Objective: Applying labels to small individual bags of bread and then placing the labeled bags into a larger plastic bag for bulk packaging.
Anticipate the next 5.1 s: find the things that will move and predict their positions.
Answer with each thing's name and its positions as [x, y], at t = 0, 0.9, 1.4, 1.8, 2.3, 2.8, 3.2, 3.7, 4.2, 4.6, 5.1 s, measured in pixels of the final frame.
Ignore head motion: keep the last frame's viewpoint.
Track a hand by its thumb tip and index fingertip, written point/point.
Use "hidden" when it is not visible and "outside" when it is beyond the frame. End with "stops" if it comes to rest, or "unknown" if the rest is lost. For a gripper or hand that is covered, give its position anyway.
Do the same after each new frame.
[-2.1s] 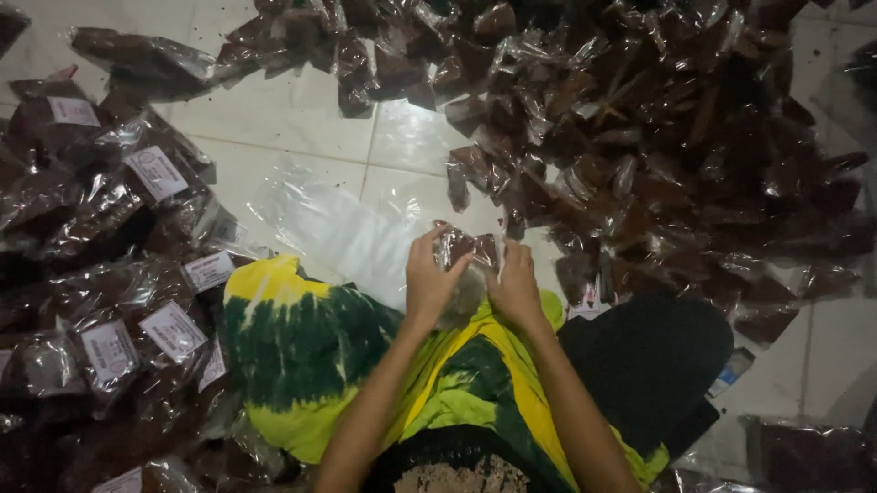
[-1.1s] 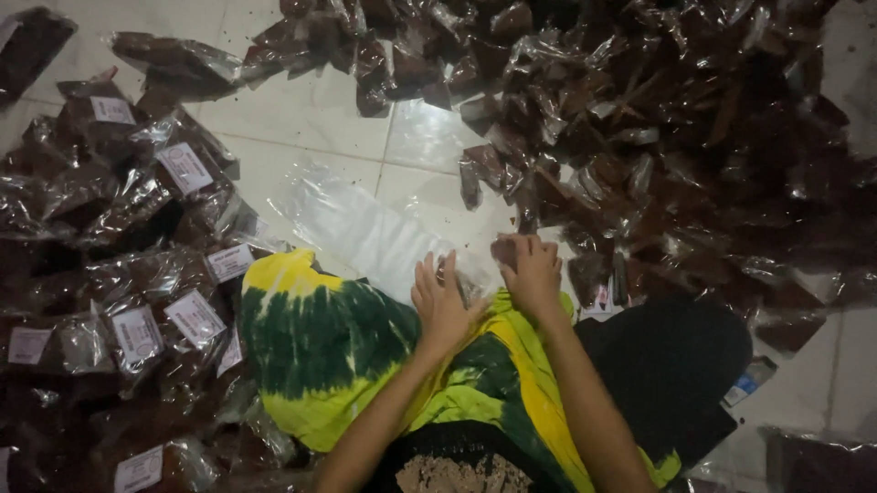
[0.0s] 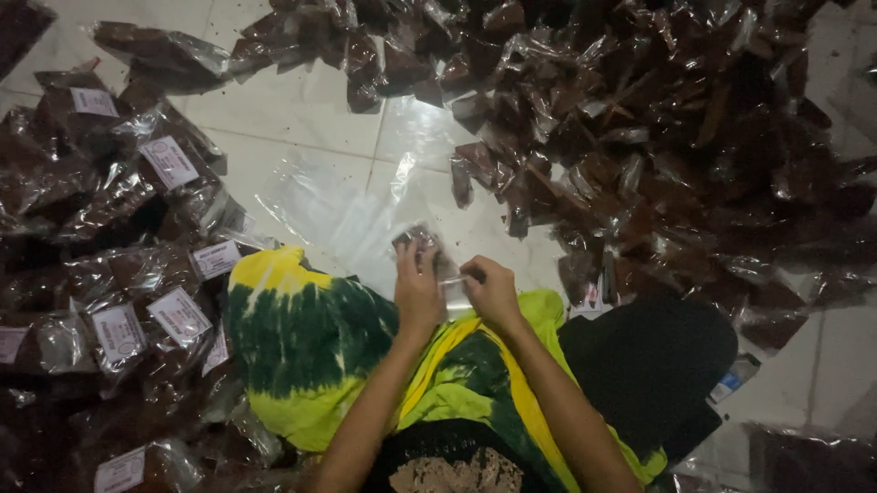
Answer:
long clear plastic bag: [418, 246] [424, 259] [424, 259] [424, 259] [406, 259] [420, 256] [422, 247] [423, 255] [419, 263] stops
wrapped brown bread wedge: [414, 245] [433, 255] [433, 255] [433, 255] [395, 266] [415, 260] [411, 234] [403, 240] [399, 245] stops
wrapped brown bread wedge: [433, 260] hidden hidden hidden hidden hidden [433, 243] [423, 246] hidden hidden hidden
wrapped brown bread wedge: [462, 183] [463, 181] [458, 219] [446, 251] [423, 290] [435, 275] hidden hidden hidden hidden hidden
wrapped brown bread wedge: [518, 219] [504, 218] [512, 243] [486, 262] [449, 273] [503, 261] [467, 292] [456, 289] hidden hidden hidden
wrapped brown bread wedge: hidden hidden [470, 167] [470, 167] [470, 167] [470, 167] [470, 167] [470, 167] [470, 167] [485, 168] [482, 253]
wrapped brown bread wedge: hidden hidden hidden hidden hidden hidden [530, 201] [530, 201] [530, 201] [522, 225] [506, 252]
left hand: [436, 279]/[435, 247] [459, 210]/[445, 186] [451, 231]/[432, 216] [444, 252]/[434, 237] [424, 263]/[423, 260] [460, 289]/[461, 259] [441, 284]/[441, 280] [446, 282]/[445, 280] [445, 278]/[435, 256] [491, 196]/[495, 172] [488, 272]/[500, 236]
right hand: [467, 281]/[462, 272] [494, 239]/[511, 210] [505, 260]/[516, 230] [497, 236]/[505, 226] [453, 303]/[423, 288] [487, 270]/[505, 239] [464, 318]/[451, 275] [469, 267]/[460, 264] [495, 255]/[491, 248] [510, 241]/[534, 225] [489, 254]/[492, 237]

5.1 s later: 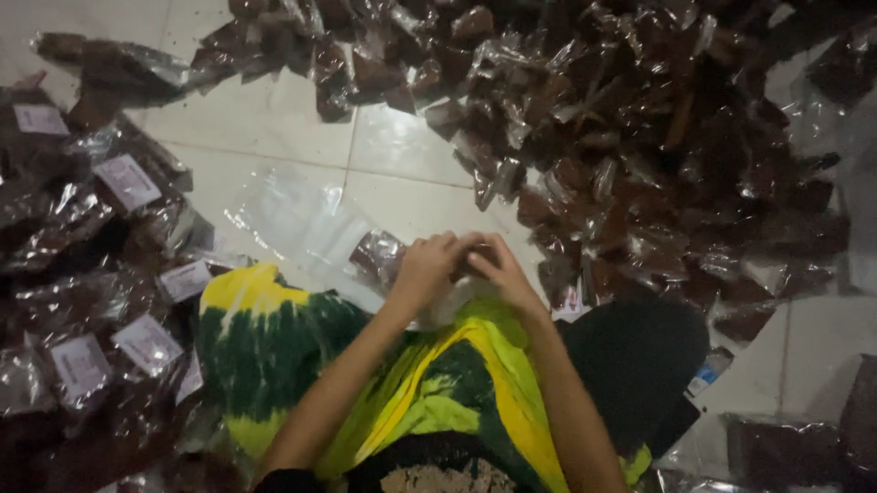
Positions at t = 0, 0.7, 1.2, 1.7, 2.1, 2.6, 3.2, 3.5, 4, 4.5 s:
long clear plastic bag: [397, 270] [401, 264] [399, 255] [399, 249] [394, 255] [406, 261] [398, 263] [403, 266] [400, 265] [385, 250]
wrapped brown bread wedge: [373, 252] [363, 237] [370, 217] [365, 200] [357, 200] [364, 215] [359, 228] [364, 233] [359, 234] [337, 223]
wrapped brown bread wedge: [459, 256] [425, 277] [405, 267] [394, 246] [385, 245] [400, 256] hidden hidden hidden hidden
wrapped brown bread wedge: [484, 255] [456, 275] [431, 287] [412, 261] [399, 256] [418, 265] hidden hidden hidden hidden
left hand: [466, 274]/[476, 239] [453, 305]/[446, 267] [431, 295]/[428, 273] [412, 279]/[411, 259] [406, 290]/[403, 275] [433, 308]/[433, 284] [440, 301]/[440, 261] [447, 300]/[444, 264] [440, 298]/[437, 258] [427, 275]/[420, 239]
right hand: [466, 257]/[469, 240] [438, 284]/[464, 259] [446, 295]/[444, 291] [434, 273]/[432, 263] [507, 275]/[540, 254] [574, 222]/[613, 181] [564, 290]/[560, 256] [568, 282]/[579, 246] [560, 266]/[572, 257] [568, 270]/[570, 258]

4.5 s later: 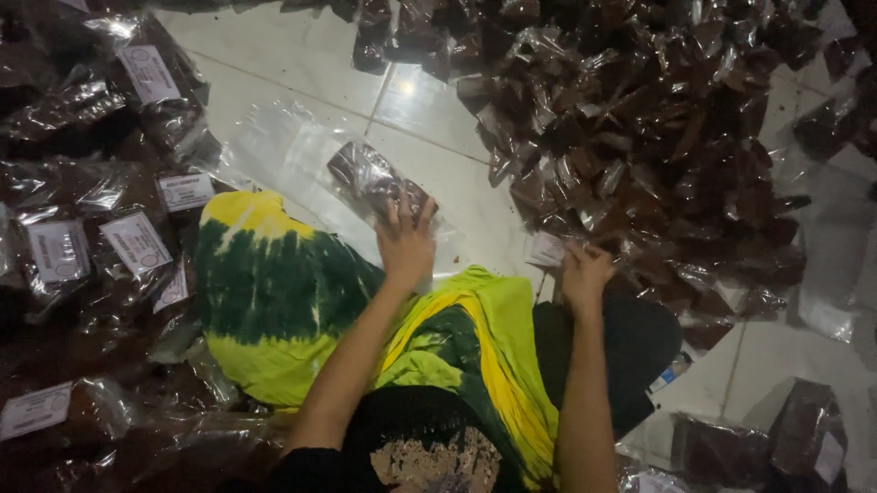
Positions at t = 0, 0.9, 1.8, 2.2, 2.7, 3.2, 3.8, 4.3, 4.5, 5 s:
long clear plastic bag: [395, 201] [406, 207] [400, 212] [406, 215] [406, 215] [398, 210] [427, 216] [437, 221] [429, 218] [426, 222]
white paper label: [548, 251] [454, 240] [414, 224] [404, 213] [404, 213] [396, 207] [423, 211] [443, 222] [438, 221] [433, 223]
wrapped brown bread wedge: [352, 164] [354, 171] [357, 164] [367, 163] [367, 163] [355, 157] [371, 169] [391, 164] [383, 163] [382, 168]
wrapped brown bread wedge: hidden hidden hidden [507, 125] [477, 200] [403, 241] [440, 258] stops
wrapped brown bread wedge: hidden hidden [535, 188] [527, 210] [505, 222] [492, 239] [456, 252] [462, 269] [448, 271] [450, 271]
left hand: [429, 236]/[431, 198] [442, 257]/[436, 255] [415, 202]/[410, 177] [508, 165]/[530, 126] [473, 218]/[463, 207] [418, 260]/[426, 234] [454, 257]/[449, 250] [462, 266]/[460, 255] [438, 243]/[447, 216] [423, 222]/[425, 193]
right hand: [563, 255]/[566, 244] [469, 249]/[472, 244] [530, 181]/[561, 172] [512, 217]/[533, 192] [510, 199]/[530, 184] [475, 257]/[494, 227] [459, 248]/[454, 237] [459, 261]/[460, 247] [449, 251]/[442, 251] [442, 241]/[446, 254]

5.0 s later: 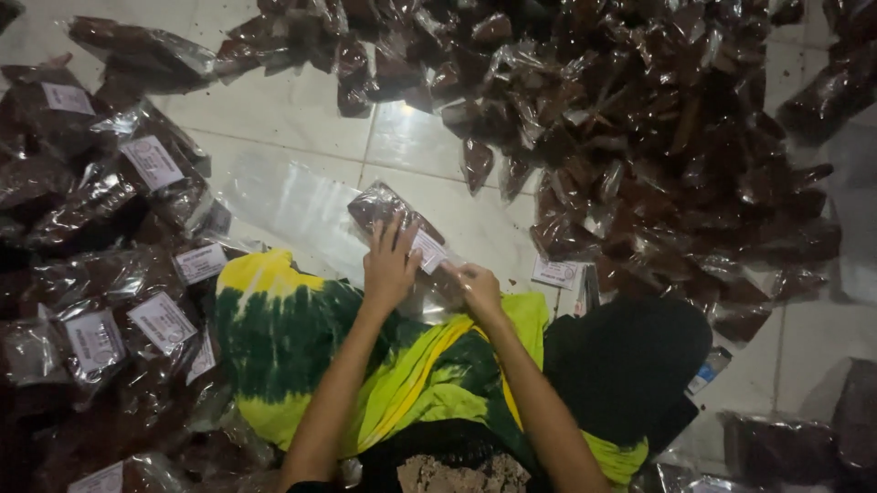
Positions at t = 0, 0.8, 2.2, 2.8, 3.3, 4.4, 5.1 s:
long clear plastic bag: [421, 251] [452, 277] [518, 333] [482, 316] [483, 317] [459, 293] [451, 289]
small stapler: [588, 288] [588, 288] [588, 288] [588, 288] [588, 288] [605, 256] [489, 262]
left hand: [419, 250]/[417, 222] [487, 310]/[478, 231] [535, 356]/[540, 307] [496, 310]/[490, 308] [503, 297]/[485, 307] [474, 270]/[467, 272] [479, 277]/[467, 269]
right hand: [442, 265]/[449, 276] [484, 282]/[505, 260] [559, 315]/[549, 327] [506, 303]/[502, 275] [494, 309]/[499, 312] [608, 218]/[590, 226] [474, 249]/[474, 262]

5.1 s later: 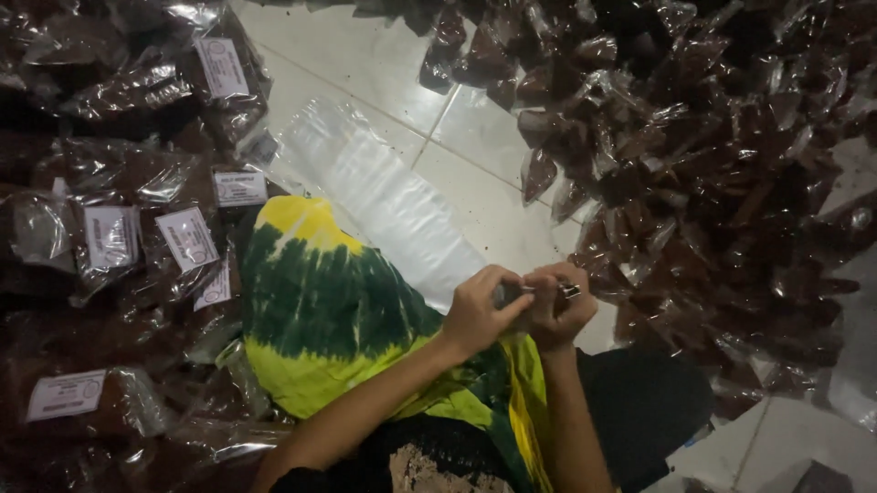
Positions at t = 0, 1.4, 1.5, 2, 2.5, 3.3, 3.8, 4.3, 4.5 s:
long clear plastic bag: [510, 304] [270, 451] [275, 449] outside hidden hidden hidden hidden hidden
long clear plastic bag: hidden hidden hidden hidden [387, 208] [387, 208] [387, 208] [382, 225] [381, 219]
small stapler: [565, 292] [571, 290] [573, 290] [568, 300] hidden hidden [587, 318] stops
wrapped brown bread wedge: hidden hidden hidden hidden hidden hidden [527, 243] [506, 275] [506, 275]
left hand: [527, 297]/[519, 286] outside/[266, 408] outside/[263, 408] [25, 483]/outside [437, 275]/[437, 236] [462, 280]/[456, 239] [437, 248]/[426, 241] [427, 251]/[419, 246] [422, 241]/[417, 244]
right hand: [546, 273]/[535, 283] [559, 287]/[562, 301] [560, 289]/[566, 300] [564, 308]/[583, 306] [570, 293]/[602, 292] [537, 208]/[562, 192] [517, 263]/[532, 232] [544, 248]/[561, 210] [528, 261]/[526, 236]

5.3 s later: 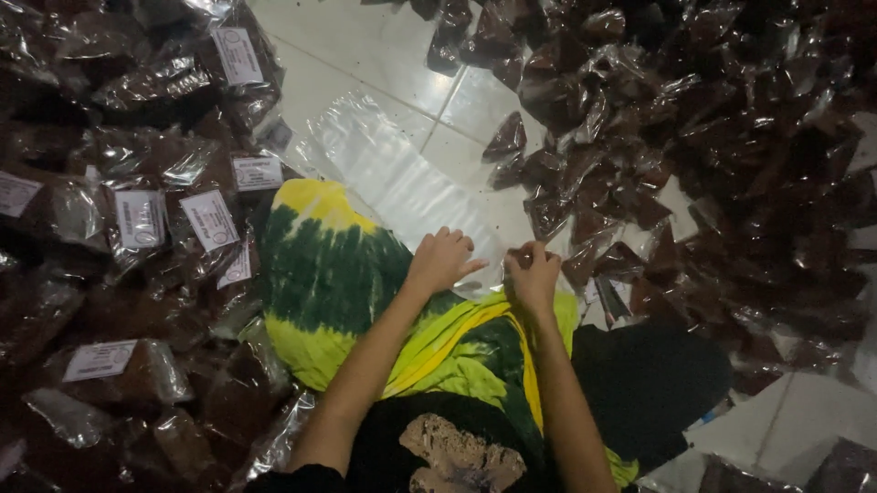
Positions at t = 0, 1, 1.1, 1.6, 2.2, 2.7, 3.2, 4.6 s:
long clear plastic bag: [408, 192] [405, 201] [403, 200] [413, 202] [424, 199] [427, 201] [425, 202] [432, 209]
wrapped brown bread wedge: [522, 259] [529, 224] [517, 240] [522, 244] [533, 239] [472, 261] [463, 232] [467, 248]
wrapped brown bread wedge: [507, 174] [507, 174] [507, 174] [507, 174] [507, 174] [507, 174] [507, 174] [472, 218]
left hand: [483, 263]/[467, 250] [459, 240]/[452, 240] [457, 233]/[448, 239] [459, 247]/[450, 249] [447, 261]/[449, 253] [463, 247]/[462, 245] [491, 261]/[477, 251] [452, 210]/[457, 220]
right hand: [505, 260]/[522, 251] [512, 235]/[548, 199] [503, 258]/[534, 218] [497, 252]/[530, 232] [511, 252]/[547, 225] [472, 267]/[470, 250] [519, 228]/[513, 234] [525, 243]/[535, 233]

